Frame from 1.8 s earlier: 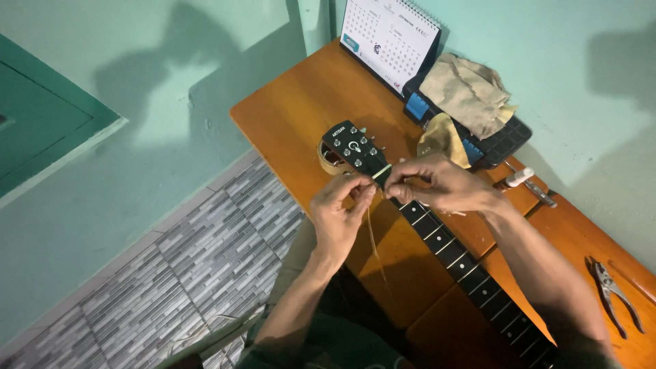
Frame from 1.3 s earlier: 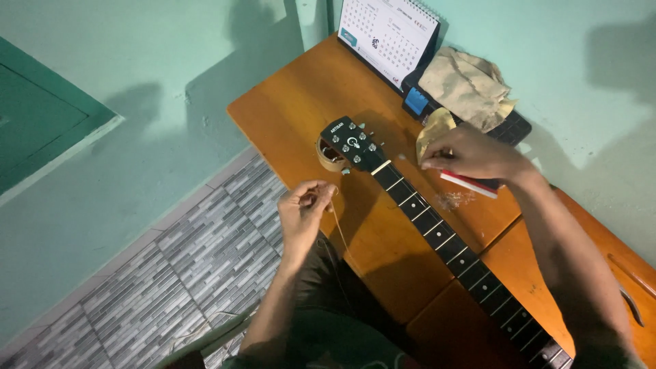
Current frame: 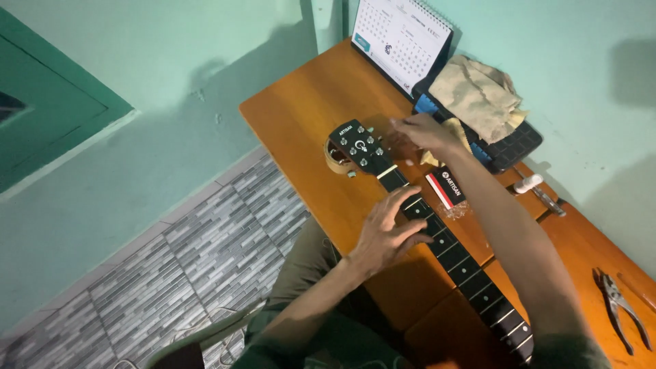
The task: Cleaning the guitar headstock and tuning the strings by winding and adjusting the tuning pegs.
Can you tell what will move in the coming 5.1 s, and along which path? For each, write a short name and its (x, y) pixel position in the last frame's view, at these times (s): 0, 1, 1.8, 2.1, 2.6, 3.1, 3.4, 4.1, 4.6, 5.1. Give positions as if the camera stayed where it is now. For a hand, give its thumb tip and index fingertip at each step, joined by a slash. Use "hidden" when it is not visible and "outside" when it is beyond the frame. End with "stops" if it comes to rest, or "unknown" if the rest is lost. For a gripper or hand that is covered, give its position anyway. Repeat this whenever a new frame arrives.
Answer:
left hand: (435, 235)/(426, 222) (431, 239)/(428, 215) (432, 237)/(428, 216) (432, 234)/(437, 221) (449, 228)/(437, 221) (450, 244)/(434, 223) (454, 240)/(435, 221) (450, 245)/(434, 223) (450, 242)/(440, 221) (449, 242)/(441, 220)
right hand: (389, 125)/(395, 140) (375, 141)/(378, 143) (381, 142)/(379, 135) (380, 141)/(381, 144) (381, 136)/(384, 141) (378, 141)/(375, 136) (375, 132)/(381, 145) (381, 136)/(378, 140) (375, 133)/(379, 141) (381, 136)/(380, 144)

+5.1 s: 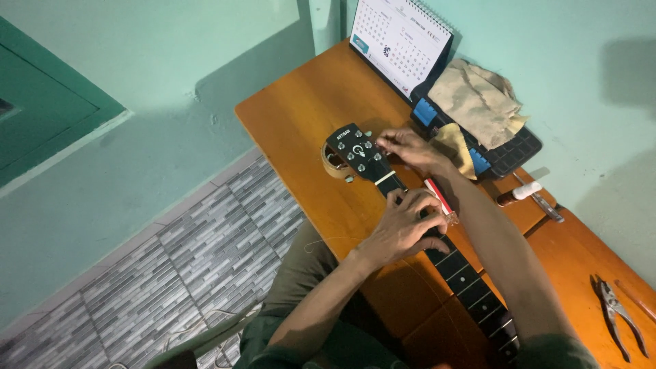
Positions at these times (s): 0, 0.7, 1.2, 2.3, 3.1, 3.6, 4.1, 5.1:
left hand: (449, 251)/(440, 228) (453, 249)/(439, 235) (450, 248)/(437, 235) (450, 248)/(436, 235) (450, 248)/(434, 235) (449, 249)/(434, 235) (451, 249)/(437, 235) (450, 266)/(430, 235)
right hand: (380, 140)/(378, 148) (379, 145)/(377, 142) (373, 138)/(377, 142) (367, 137)/(376, 144) (383, 139)/(377, 146) (379, 145)/(380, 148) (379, 142)/(379, 148) (375, 140)/(384, 146)

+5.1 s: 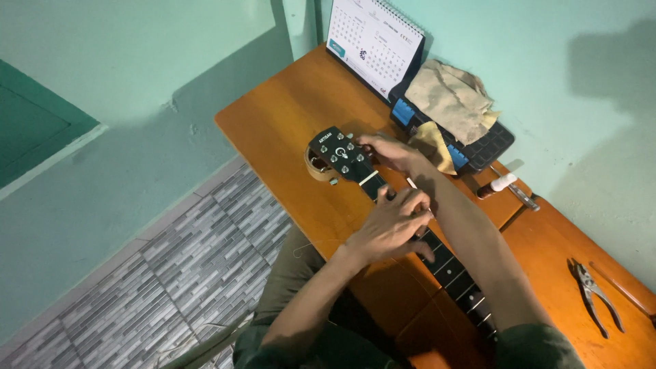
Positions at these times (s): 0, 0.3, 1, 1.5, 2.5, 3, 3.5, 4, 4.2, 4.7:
left hand: (436, 260)/(415, 231) (444, 229)/(435, 232) (439, 224)/(431, 210) (439, 223)/(428, 204) (431, 219)/(408, 186) (433, 220)/(407, 188) stops
right hand: (356, 141)/(365, 147) (359, 143)/(363, 151) (363, 139)/(366, 147) (364, 147)/(365, 153) (361, 137)/(362, 146) (365, 155)/(358, 145) (358, 137)/(360, 142) (366, 153)/(359, 149) (367, 149)/(361, 151) (361, 137)/(360, 144)

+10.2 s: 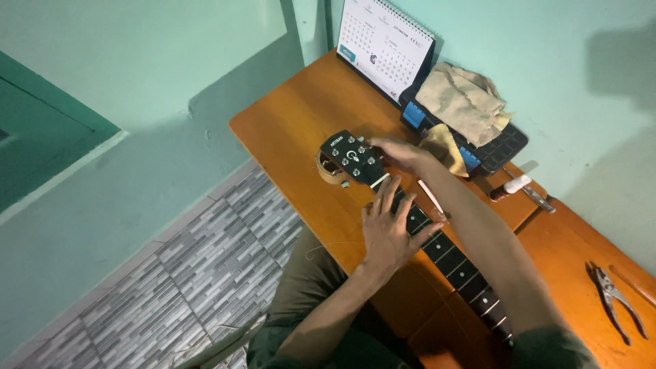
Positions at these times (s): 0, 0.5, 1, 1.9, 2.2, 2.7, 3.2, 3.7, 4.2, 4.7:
right hand: (370, 141)/(369, 149) (373, 146)/(370, 148) (370, 139)/(368, 142) (370, 146)/(371, 149) (369, 143)/(372, 150) (379, 140)/(376, 145) (374, 143)/(375, 151) (370, 139)/(373, 150) (374, 144)/(370, 147) (373, 144)/(382, 156)

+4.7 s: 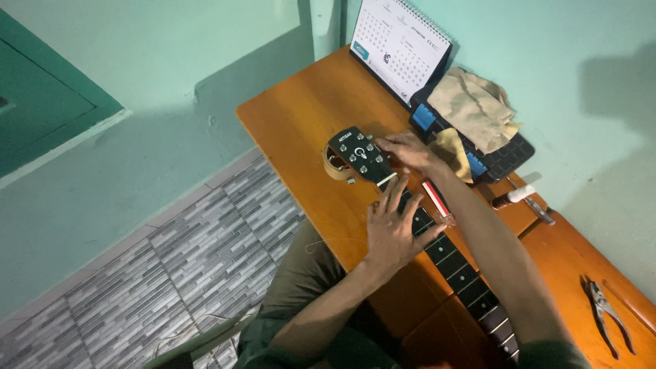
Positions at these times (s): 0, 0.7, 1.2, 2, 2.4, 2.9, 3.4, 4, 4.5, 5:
left hand: (448, 227)/(421, 195) (448, 226)/(420, 195) (448, 226)/(421, 196) (448, 229)/(421, 198) (449, 227)/(421, 197) (450, 230)/(421, 199) (418, 193)/(398, 197) (414, 187)/(391, 203) stops
right hand: (379, 144)/(387, 156) (382, 136)/(381, 148) (377, 140)/(377, 151) (373, 136)/(377, 152) (379, 145)/(376, 142) (377, 141)/(376, 150) (374, 137)/(374, 144) (390, 156)/(377, 150) (371, 142)/(380, 147) (375, 139)/(372, 144)

